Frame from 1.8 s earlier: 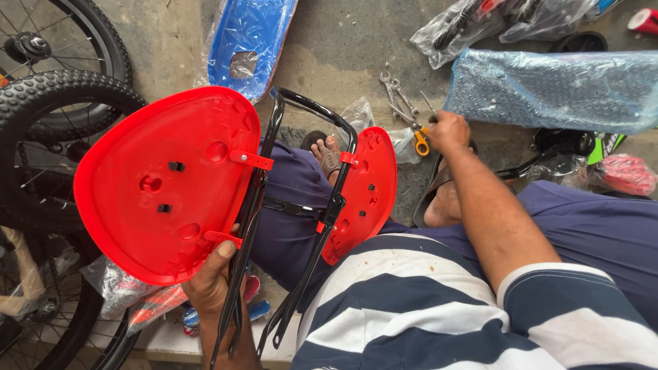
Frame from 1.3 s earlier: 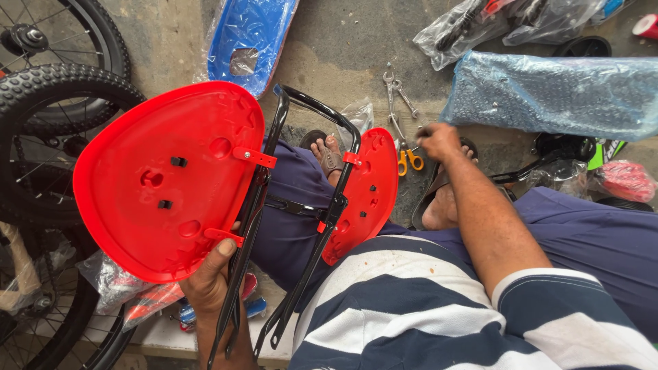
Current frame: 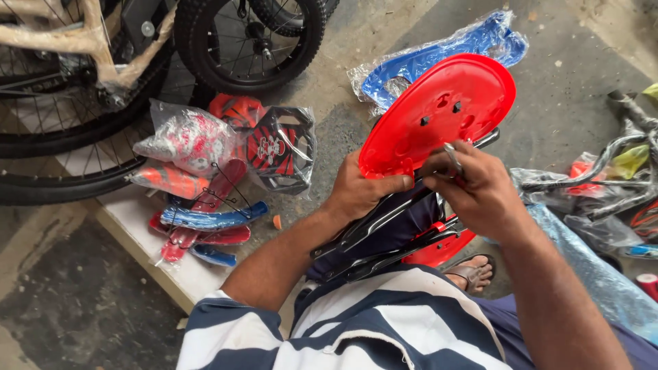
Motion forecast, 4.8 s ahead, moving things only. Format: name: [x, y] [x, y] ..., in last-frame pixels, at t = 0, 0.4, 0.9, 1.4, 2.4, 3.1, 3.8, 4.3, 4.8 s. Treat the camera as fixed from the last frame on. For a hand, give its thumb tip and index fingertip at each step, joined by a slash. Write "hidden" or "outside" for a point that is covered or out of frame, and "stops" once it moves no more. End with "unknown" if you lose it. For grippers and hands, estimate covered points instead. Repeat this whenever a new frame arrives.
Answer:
black metal rack with red side panels: [432, 159] [434, 160] [434, 161] [432, 156] [435, 171] [447, 162] [453, 163] stops
red-handled screwdriver: [458, 166] [439, 162] [449, 160] [456, 162] [451, 149] [492, 197] [479, 214] [478, 215] [483, 219]
left hand: [409, 182]/[410, 152] [412, 180]/[413, 158] [415, 184]/[414, 156] [418, 179]/[417, 161] [412, 177]/[420, 169] [418, 171]/[421, 165] [422, 170]/[426, 166] stops
right hand: [426, 181]/[428, 171] [420, 177]/[414, 163] [423, 176]/[422, 162] [429, 173]/[428, 161] [432, 175]/[437, 144] [493, 230]/[493, 185] [488, 245]/[478, 212] [490, 253]/[476, 216] [492, 247]/[479, 222]

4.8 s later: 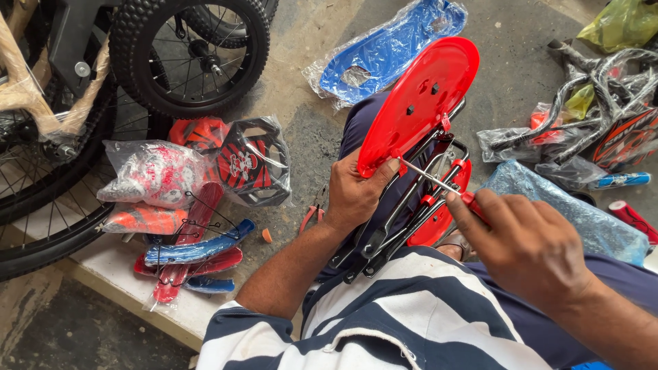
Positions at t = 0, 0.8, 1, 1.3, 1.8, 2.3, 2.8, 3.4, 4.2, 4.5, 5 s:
black metal rack with red side panels: [424, 146] [430, 150] [431, 151] [431, 148] [428, 148] [434, 142] [430, 149] [437, 146] [433, 151] stops
red-handled screwdriver: [461, 195] [467, 198] [470, 206] [462, 207] [462, 196] [462, 200] [458, 203] [462, 200] [458, 204] [455, 204] [454, 207]
left hand: [396, 162]/[398, 156] [407, 166]/[404, 161] [409, 165]/[407, 161] [404, 166]/[407, 160] [404, 167]/[403, 159] [410, 168]/[408, 166] [404, 170]/[403, 165] [407, 170]/[405, 164] [402, 171]/[401, 165] [400, 173]/[402, 166] [403, 172]/[403, 170]
right hand: [474, 221]/[458, 199] [484, 222]/[479, 191] [480, 223]/[481, 200] [475, 222]/[469, 205] [476, 229]/[477, 188] [479, 219]/[480, 202] [485, 214]/[484, 190] [483, 218]/[485, 207] [478, 229]/[485, 203] [481, 217]/[481, 189] [469, 238]/[467, 205]

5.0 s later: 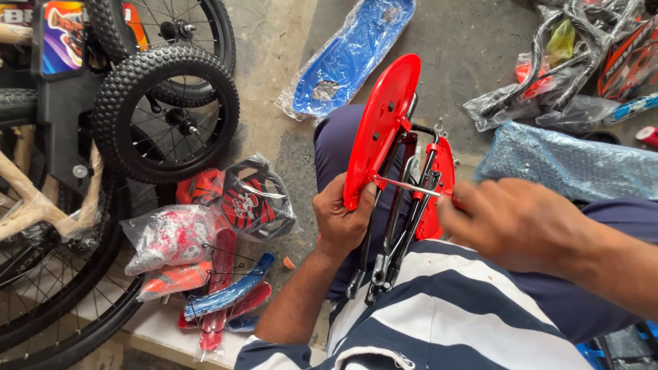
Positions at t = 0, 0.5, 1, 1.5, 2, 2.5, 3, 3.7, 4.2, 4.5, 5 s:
black metal rack with red side panels: [396, 156] [390, 156] [390, 157] [394, 162] [391, 156] [387, 161] [471, 90] [474, 110] [423, 113] stops
red-handled screwdriver: [442, 195] [439, 195] [439, 194] [441, 197] [443, 174] [472, 173] [497, 171] [497, 171] hidden hidden hidden
seat pad in blue bubble wrap: [571, 162] [571, 162] [571, 162] [571, 162] [571, 162] [571, 162] [571, 162] [576, 180] [565, 200] [570, 203] [565, 142]
left hand: [371, 182]/[372, 180] [368, 182]/[367, 180] [366, 180]/[366, 178] [367, 185]/[368, 175] [364, 178]/[365, 173] [351, 177]/[353, 170] [433, 120]/[451, 105] [443, 171]/[456, 165] [396, 152]/[414, 133] [401, 145]/[400, 145] [507, 137]/[491, 91]
right hand: [456, 228]/[443, 196] [451, 209]/[449, 196] [449, 211]/[443, 195] [447, 221]/[446, 201] [474, 212]/[463, 179] [451, 160]/[453, 154] [473, 139]/[481, 136] [535, 164]/[548, 144] [535, 179]/[545, 164] [539, 185]/[557, 167] [568, 166]/[575, 135]

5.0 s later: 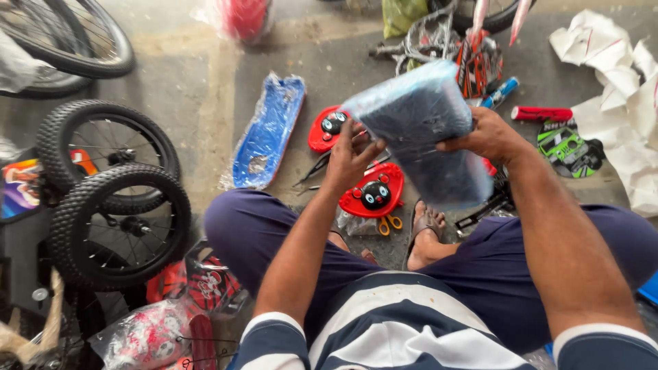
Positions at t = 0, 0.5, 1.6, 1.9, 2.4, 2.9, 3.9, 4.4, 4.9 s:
seat pad in blue bubble wrap: [424, 134] [355, 168] [366, 173] [365, 172] [367, 171] [367, 173] [364, 170] [363, 171] [367, 166]
left hand: [382, 145]/[362, 117] [318, 128]/[309, 109] [356, 151]/[344, 141] stops
right hand: [445, 151]/[442, 127] [384, 132]/[376, 105] [388, 161]/[385, 151] [391, 163]/[385, 151] [388, 163]/[389, 150] [396, 158]/[389, 151] [385, 159]/[386, 152] [380, 160]/[389, 153] [391, 161]/[384, 151]

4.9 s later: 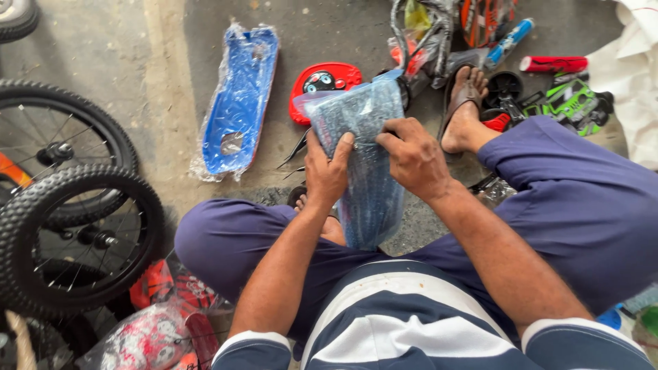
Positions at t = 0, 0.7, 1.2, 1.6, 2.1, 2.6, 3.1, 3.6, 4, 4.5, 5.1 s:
seat pad in blue bubble wrap: [362, 159] [361, 162] [363, 165] [365, 166] [363, 163] [344, 143] [345, 152] [324, 163] [312, 143] [350, 104] [345, 108]
left hand: [347, 136]/[325, 125] [348, 137]/[328, 125] [350, 137]/[332, 126] [350, 137]/[333, 128] [349, 138]/[333, 129] [297, 116]/[294, 101] [316, 124]/[322, 118] [282, 144]/[287, 113] [238, 118]/[259, 101] [335, 147]/[329, 118] [341, 155]/[327, 118]
right hand: [388, 146]/[379, 136] [374, 153]/[373, 142] [362, 159]/[366, 144] [365, 158]/[360, 150] [355, 162]/[366, 143] [414, 118]/[410, 121] [360, 168]/[354, 164] [355, 156]/[350, 159] [364, 160]/[354, 164] [394, 131]/[379, 128] [380, 162]/[367, 134]

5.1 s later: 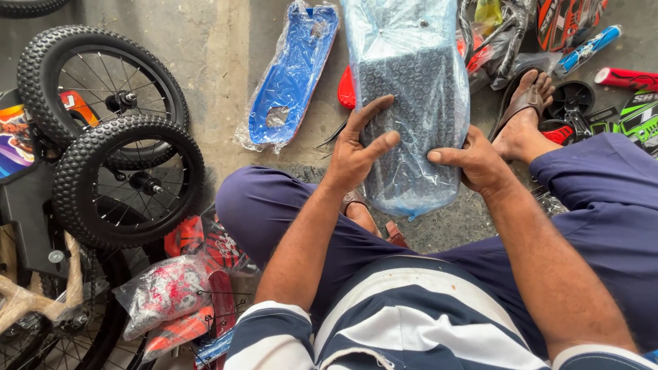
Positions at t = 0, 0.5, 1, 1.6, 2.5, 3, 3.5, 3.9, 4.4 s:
red-handled screwdriver: hidden hidden hidden hidden [487, 69] [325, 193] [312, 209] [313, 218] [358, 196]
seat pad in blue bubble wrap: [409, 95] [370, 95] [377, 88] [373, 80] [247, 163] [248, 174] [250, 174] [250, 171] [238, 180]
left hand: [397, 141]/[389, 101] [376, 131]/[361, 98] [384, 122]/[370, 89] [387, 122]/[371, 89] [260, 209]/[240, 173] [261, 222]/[244, 185] [260, 226]/[242, 186] [257, 222]/[241, 186] [246, 235]/[228, 210]
right hand: [433, 155]/[424, 126] [468, 127]/[470, 125] [462, 179]/[459, 172] [433, 178]/[439, 171] [487, 66]/[478, 50] [340, 208]/[327, 189] [325, 224]/[307, 204] [321, 233]/[312, 210] [354, 195]/[343, 183]

